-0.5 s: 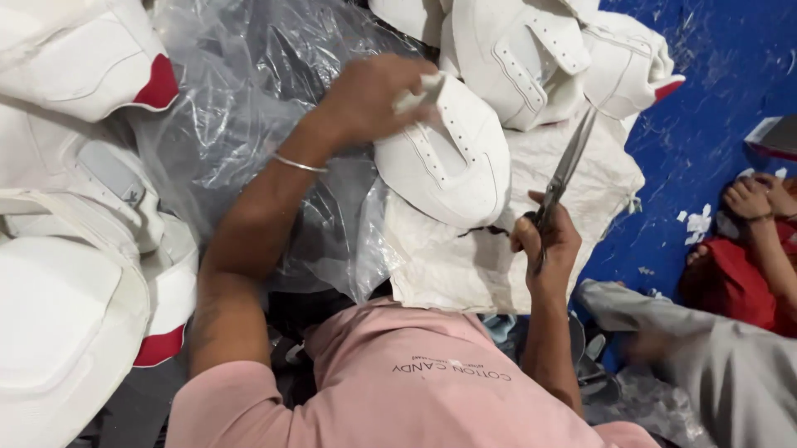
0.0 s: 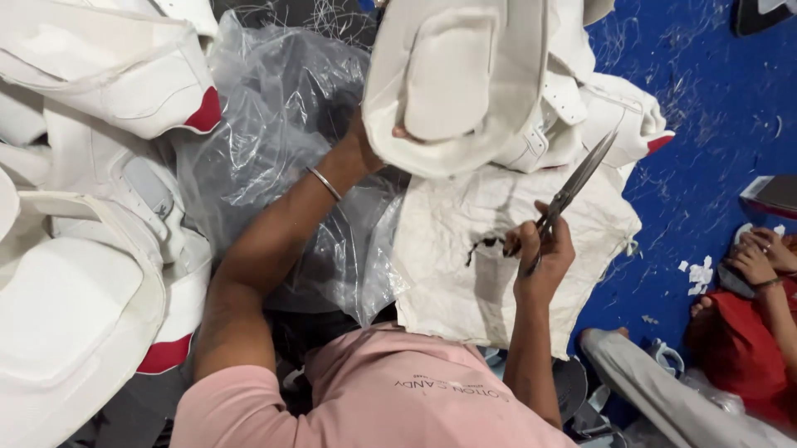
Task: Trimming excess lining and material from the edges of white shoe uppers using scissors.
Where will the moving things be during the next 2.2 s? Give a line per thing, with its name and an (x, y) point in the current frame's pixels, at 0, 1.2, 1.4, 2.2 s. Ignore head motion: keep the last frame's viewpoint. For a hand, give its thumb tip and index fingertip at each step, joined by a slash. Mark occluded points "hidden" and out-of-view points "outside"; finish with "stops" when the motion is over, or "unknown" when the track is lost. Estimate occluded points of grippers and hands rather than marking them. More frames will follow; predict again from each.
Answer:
white shoe upper: (455, 85) (446, 194) stops
black-handled metal scissors: (558, 205) (479, 268) (483, 268) (474, 263)
left hand: (411, 94)/(427, 79) (456, 197)/(455, 192) (458, 193)/(453, 192) (444, 204)/(443, 193)
right hand: (528, 221)/(537, 204) (495, 280)/(467, 282) (511, 282)/(471, 283) (502, 274)/(463, 280)

